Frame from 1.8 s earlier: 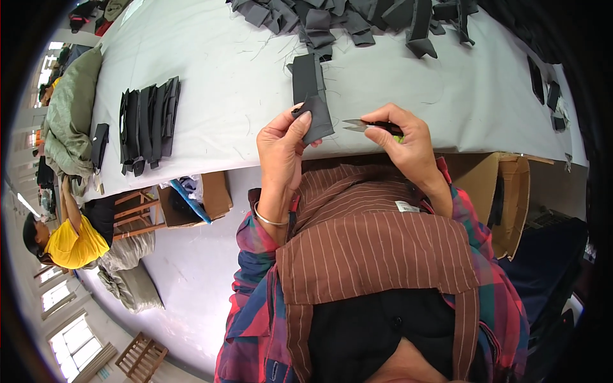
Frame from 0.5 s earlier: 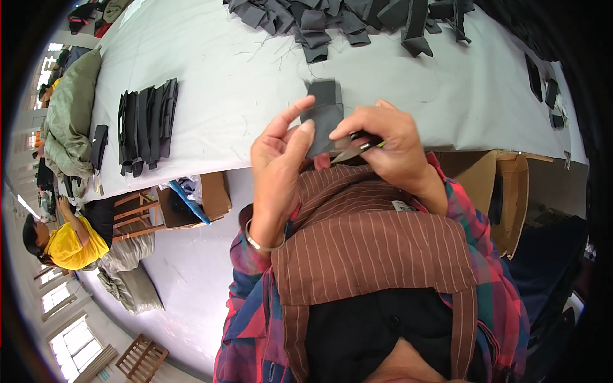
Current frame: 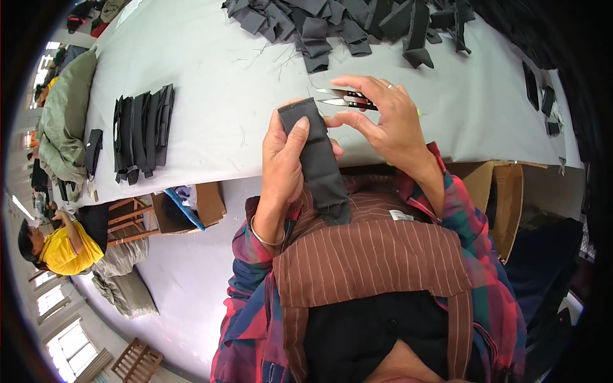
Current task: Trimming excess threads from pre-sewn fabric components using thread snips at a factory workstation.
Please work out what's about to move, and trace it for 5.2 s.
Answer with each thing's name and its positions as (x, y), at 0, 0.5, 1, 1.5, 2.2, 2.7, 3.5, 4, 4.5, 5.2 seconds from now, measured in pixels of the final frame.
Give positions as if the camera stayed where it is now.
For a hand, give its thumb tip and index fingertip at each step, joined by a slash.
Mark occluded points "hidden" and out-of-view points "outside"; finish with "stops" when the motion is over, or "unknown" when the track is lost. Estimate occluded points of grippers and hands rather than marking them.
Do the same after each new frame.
dark gray sewn fabric strip: (319, 161) (323, 158) (322, 160) (317, 160) (318, 161) (321, 164) (319, 165) (323, 161) (320, 162) (327, 137)
black thread snips with yellow-green cord: (349, 100) (321, 106) (318, 106) (343, 105) (343, 110) (329, 108) (365, 90) (322, 95) (331, 121) (346, 122)
left hand: (303, 116)/(311, 104) (312, 116)/(319, 106) (311, 117)/(319, 109) (303, 119)/(311, 106) (301, 122)/(313, 114) (309, 125)/(320, 117) (307, 130)/(312, 108) (303, 117)/(314, 115) (288, 121)/(304, 121) (286, 121)/(301, 116)
right hand: (343, 108)/(340, 85) (332, 110)/(329, 100) (326, 111)/(327, 101) (343, 108)/(343, 102) (340, 117)/(343, 108) (340, 112)/(342, 105) (359, 100)/(361, 84) (316, 101)/(321, 97) (333, 125)/(333, 117) (331, 124)/(334, 120)

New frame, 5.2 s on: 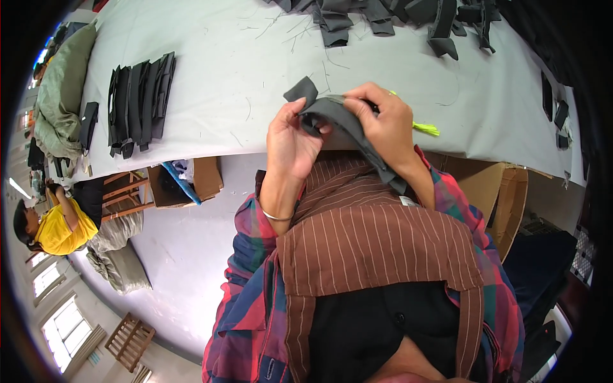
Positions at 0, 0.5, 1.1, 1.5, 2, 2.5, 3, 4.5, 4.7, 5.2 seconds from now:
dark gray sewn fabric strip: (340, 117) (346, 118) (348, 122) (352, 141) (351, 143) (352, 144) (341, 105) (345, 98) (344, 92) (315, 87)
black thread snips with yellow-green cord: (362, 102) (382, 104) (364, 108) (353, 128) (356, 127) (355, 128) (387, 99) (370, 120) (367, 130) (372, 119)
left hand: (295, 96)/(313, 91) (308, 101)/(316, 92) (306, 101)/(312, 92) (306, 100)/(315, 89) (311, 101)/(319, 93) (314, 98)/(321, 89) (308, 98)/(294, 86) (329, 122)/(330, 106) (341, 112)/(337, 100) (335, 97)/(314, 82)
right hand: (346, 104)/(350, 100) (372, 106)/(374, 96) (361, 110)/(368, 102) (353, 135)/(356, 121) (357, 135)/(361, 121) (353, 136)/(362, 124) (376, 102)/(382, 95) (360, 138)/(348, 121) (356, 150)/(347, 135) (367, 135)/(355, 129)

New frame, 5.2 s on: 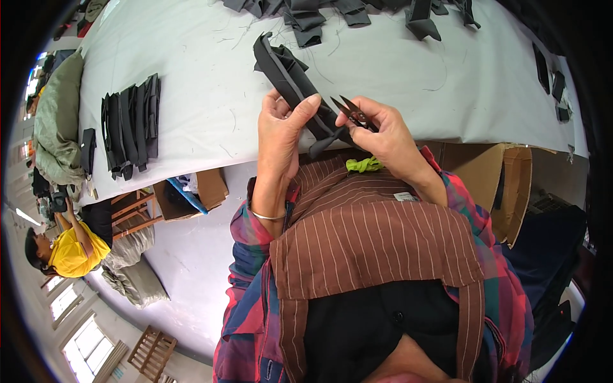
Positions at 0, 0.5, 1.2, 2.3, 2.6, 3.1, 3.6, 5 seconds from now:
dark gray sewn fabric strip: (295, 91) (313, 92) (311, 114) (295, 105) (312, 95) (323, 99) (331, 104) (314, 110)
black thread snips with yellow-green cord: (356, 115) (369, 101) (347, 125) (342, 149) (357, 118) (354, 102) (374, 67) (359, 104)
left hand: (315, 98)/(296, 84) (317, 131)/(313, 89) (307, 96)/(304, 90) (272, 87)/(282, 90) (316, 97)/(313, 94) (343, 127)/(325, 93) (332, 131)/(323, 117) (309, 126)/(307, 112)
right hand: (353, 133)/(340, 128) (362, 122)/(352, 111) (342, 142)/(324, 110) (339, 159)/(329, 147) (333, 130)/(334, 106) (334, 112)/(336, 110) (344, 75)/(337, 71) (340, 113)/(342, 94)

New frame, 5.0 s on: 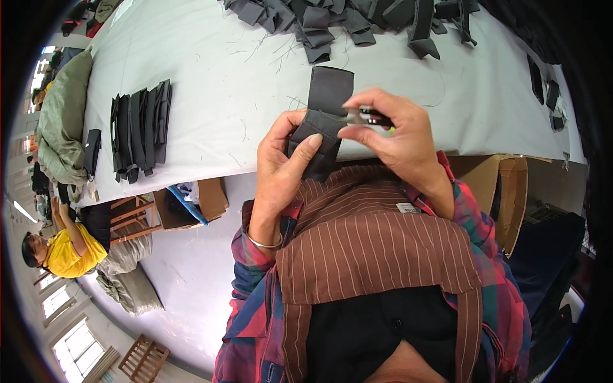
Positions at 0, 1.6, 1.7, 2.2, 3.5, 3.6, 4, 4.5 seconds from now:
dark gray sewn fabric strip: (324, 123) (295, 117) (288, 118) (274, 105) (278, 102) (278, 101) (280, 101) (283, 104)
black thread snips with yellow-green cord: (366, 118) (349, 171) (346, 171) (354, 128) (361, 126) (363, 123) (356, 120) (358, 123)
left hand: (319, 138)/(318, 124) (304, 117)/(301, 110) (297, 119)/(297, 118) (290, 123)/(280, 114) (312, 125)/(295, 110) (312, 124)/(296, 109) (319, 126)/(300, 110) (322, 130)/(302, 107)
right hand: (348, 126)/(351, 108) (353, 167)/(349, 164) (354, 168)/(347, 165) (347, 135)/(342, 119) (356, 129)/(357, 118) (356, 127)/(359, 118) stops

